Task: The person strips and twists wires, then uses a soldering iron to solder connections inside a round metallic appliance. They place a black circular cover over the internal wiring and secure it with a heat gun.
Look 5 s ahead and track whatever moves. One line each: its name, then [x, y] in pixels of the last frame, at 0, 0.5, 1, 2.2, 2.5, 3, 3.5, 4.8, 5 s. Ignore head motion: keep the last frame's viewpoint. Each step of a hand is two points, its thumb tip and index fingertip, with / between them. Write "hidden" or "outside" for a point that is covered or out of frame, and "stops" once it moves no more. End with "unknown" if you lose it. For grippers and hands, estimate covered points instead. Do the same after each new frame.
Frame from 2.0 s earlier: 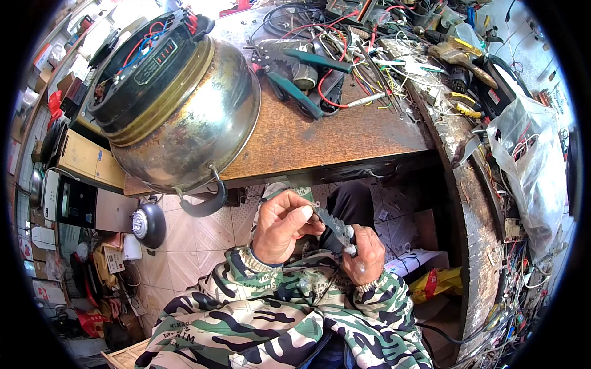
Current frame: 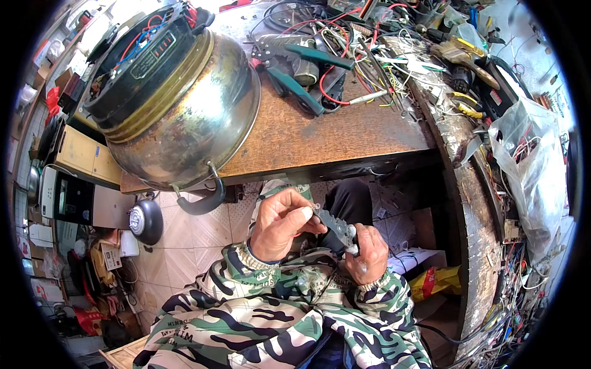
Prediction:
right hand: [351, 250]/[355, 225] [349, 251]/[353, 227] [350, 253]/[353, 231] [351, 252]/[354, 226] [351, 253]/[354, 227] [350, 255]/[354, 233] [348, 250]/[350, 234] stops

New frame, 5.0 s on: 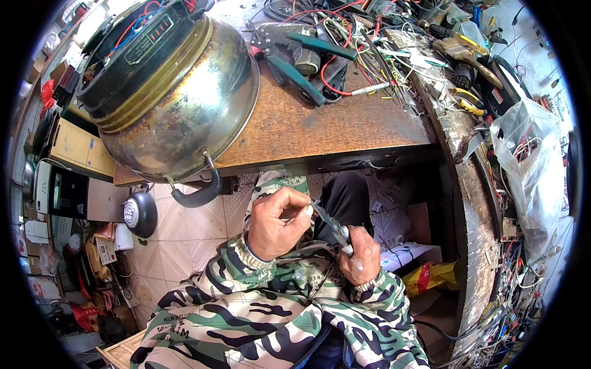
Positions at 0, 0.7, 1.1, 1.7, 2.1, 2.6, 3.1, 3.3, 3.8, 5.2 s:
grey metal long-nose pliers: [339, 232] [340, 231] [339, 233] [333, 232] [333, 233] [329, 235] [329, 236] [329, 236] [332, 237] [340, 218]
short red wire with ring terminal: [311, 205] [311, 205] [312, 205] [309, 198] [305, 197] [309, 202] [309, 200] [309, 200] [311, 204] [322, 217]
left hand: [308, 210]/[304, 205] [308, 209]/[305, 205] [310, 209]/[305, 205] [305, 202]/[306, 203] [300, 199]/[303, 201] [307, 206]/[306, 208] [306, 203]/[305, 207] [306, 203]/[304, 206] [308, 206]/[306, 208] [318, 219]/[321, 215]
right hand: [346, 247]/[347, 230] [340, 241]/[347, 227] [339, 243]/[347, 235] [327, 247]/[334, 242] [324, 250]/[329, 243] [323, 251]/[326, 244] [322, 252]/[324, 244] [322, 250]/[327, 246] [326, 246]/[336, 246] [328, 244]/[320, 235]

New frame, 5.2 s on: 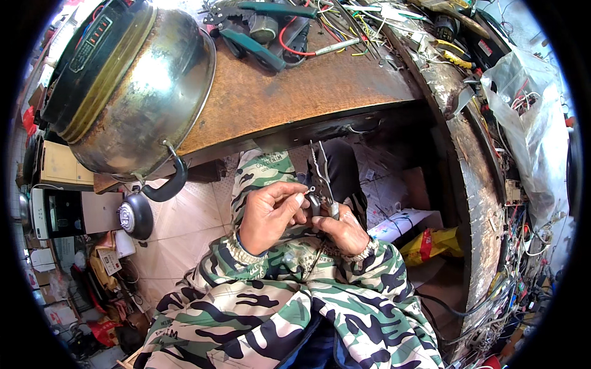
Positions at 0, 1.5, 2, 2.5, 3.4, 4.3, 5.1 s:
short red wire with ring terminal: [306, 193] [303, 211] [303, 211] [304, 215] [300, 215] stops
left hand: [300, 196]/[304, 190] [312, 207]/[308, 202] [311, 207]/[307, 203] [313, 210]/[310, 205] [312, 212]/[308, 207] stops
right hand: [316, 221]/[307, 212] [308, 220]/[307, 210] [308, 219]/[305, 210] [306, 217]/[300, 218] [304, 218]/[297, 220] [311, 227]/[303, 221] [312, 230]/[303, 219]

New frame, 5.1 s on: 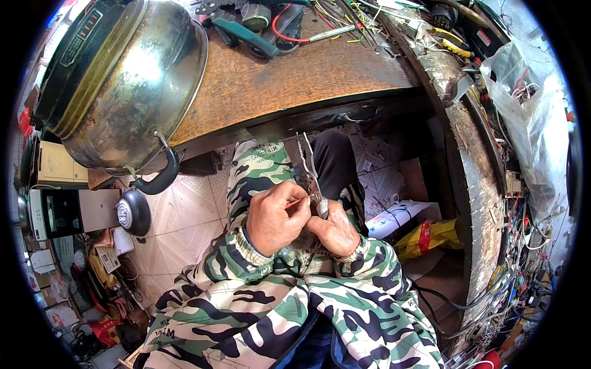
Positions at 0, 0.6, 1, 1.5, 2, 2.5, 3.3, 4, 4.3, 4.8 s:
grey metal long-nose pliers: [315, 187] [314, 188] [314, 188] [315, 190] [313, 188] [312, 189] [306, 189] [309, 189] [306, 193] [370, 166]
short red wire with ring terminal: [295, 203] [294, 204] [295, 206] [295, 207] [291, 203] [293, 207] [289, 202] [289, 202] [289, 206] [255, 191]
left hand: [305, 199]/[300, 195] [306, 198]/[300, 196] [306, 201]/[302, 197] [306, 201]/[302, 197] [303, 199]/[298, 195] [305, 203]/[302, 198] [303, 200]/[299, 197] [303, 199]/[301, 194] [301, 199]/[298, 193] [254, 188]/[259, 187]
right hand: [308, 221]/[299, 209] [304, 217]/[294, 205] [304, 213]/[297, 207] [304, 213]/[299, 211] [305, 218]/[297, 208] [305, 214]/[297, 208] [309, 220]/[302, 200] [310, 223]/[305, 183] [304, 228]/[304, 182] [361, 201]/[358, 176]

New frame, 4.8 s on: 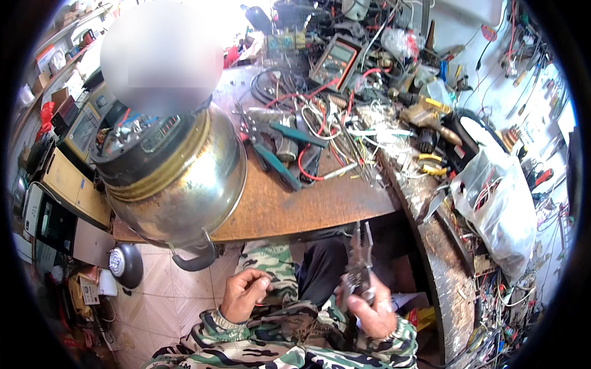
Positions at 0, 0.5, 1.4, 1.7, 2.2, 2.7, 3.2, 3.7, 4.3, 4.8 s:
short red wire with ring terminal: [268, 281] [246, 282] [192, 128] [137, 153] [103, 137] [106, 137] [118, 119] [125, 108] [102, 120] [101, 139]
left hand: [268, 279]/[271, 279] [243, 283]/[251, 278] [142, 143]/[159, 131] [123, 160]/[131, 144] [96, 137]/[101, 142] [96, 138]/[106, 142] [110, 117]/[119, 126] [116, 111]/[123, 113] [96, 128]/[99, 114] [94, 142]/[99, 132]
right hand: [352, 294]/[351, 276] [365, 144]/[387, 124] [248, 116]/[244, 116] [150, 157]/[150, 149] [247, 100]/[252, 96] [256, 126]/[261, 125] [196, 74]/[194, 69] [125, 106]/[132, 97] [103, 125]/[108, 115] [102, 146]/[108, 135]

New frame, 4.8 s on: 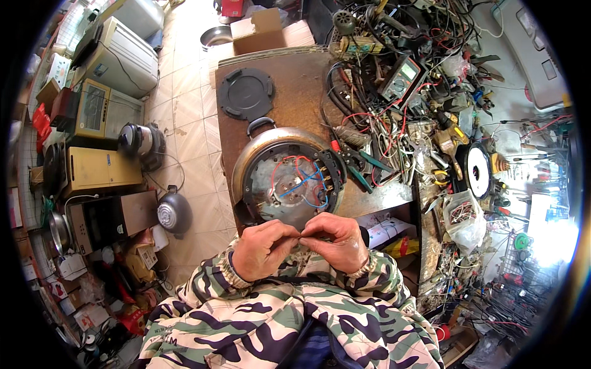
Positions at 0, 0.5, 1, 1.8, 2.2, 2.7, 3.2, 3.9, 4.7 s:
short red wire with ring terminal: [299, 238] [292, 242] [290, 230] [270, 220] [272, 214] [274, 217] [281, 216] hidden hidden
red-handled screwdriver: [335, 145] [335, 145] [335, 145] [335, 145] [335, 145] [341, 149] [361, 160] [362, 209] [336, 202]
left hand: [294, 241]/[294, 235] [287, 245]/[290, 241] [286, 231]/[286, 226] [269, 224]/[269, 221] [270, 218]/[270, 216] [272, 221]/[269, 214] [277, 222]/[275, 217] [285, 211]/[283, 204] [286, 212]/[285, 204]
right hand: [302, 240]/[301, 233] [296, 244]/[297, 238] [295, 230]/[298, 225] [362, 158]/[380, 135] [343, 158]/[350, 150] [340, 158]/[350, 153] [360, 165]/[368, 162] [370, 226]/[380, 206] [345, 217]/[350, 198]

